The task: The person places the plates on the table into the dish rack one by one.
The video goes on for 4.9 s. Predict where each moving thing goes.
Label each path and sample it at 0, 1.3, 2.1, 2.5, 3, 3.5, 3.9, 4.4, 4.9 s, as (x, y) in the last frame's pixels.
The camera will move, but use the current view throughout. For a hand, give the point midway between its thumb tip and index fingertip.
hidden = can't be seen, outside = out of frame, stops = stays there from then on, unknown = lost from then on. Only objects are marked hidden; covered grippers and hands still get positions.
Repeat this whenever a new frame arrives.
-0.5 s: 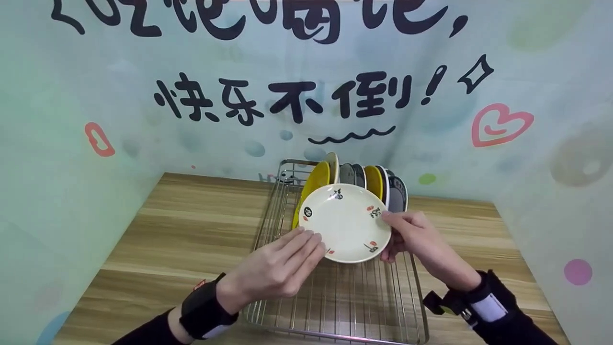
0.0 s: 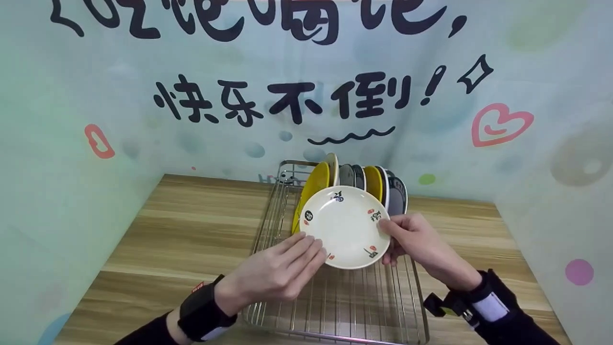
small cream plate with printed motifs: (345, 227) (355, 215) (345, 201) (339, 196) (319, 184) (308, 188) (303, 191) (299, 196) (295, 199)
left hand: (317, 246) (264, 211) (264, 217) (263, 222) (258, 225) stops
right hand: (374, 225) (384, 213) (376, 198) (369, 189) (347, 174) (330, 173) (312, 168) (304, 175) (302, 178)

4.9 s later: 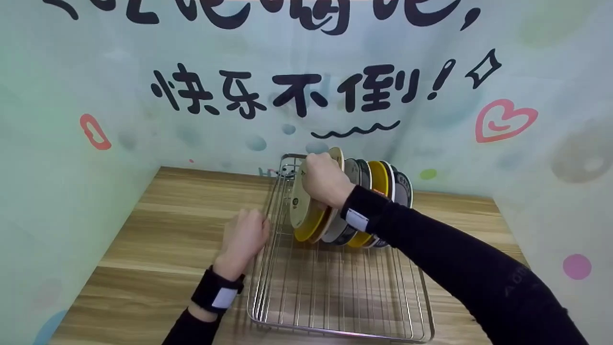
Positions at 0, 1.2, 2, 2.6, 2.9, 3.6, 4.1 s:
small cream plate with printed motifs: (301, 195) (292, 202) (292, 204) (288, 206) (287, 207) (292, 205) (292, 205)
right hand: (307, 173) (300, 175) (299, 176) (294, 181) (293, 182) (319, 197) (417, 204)

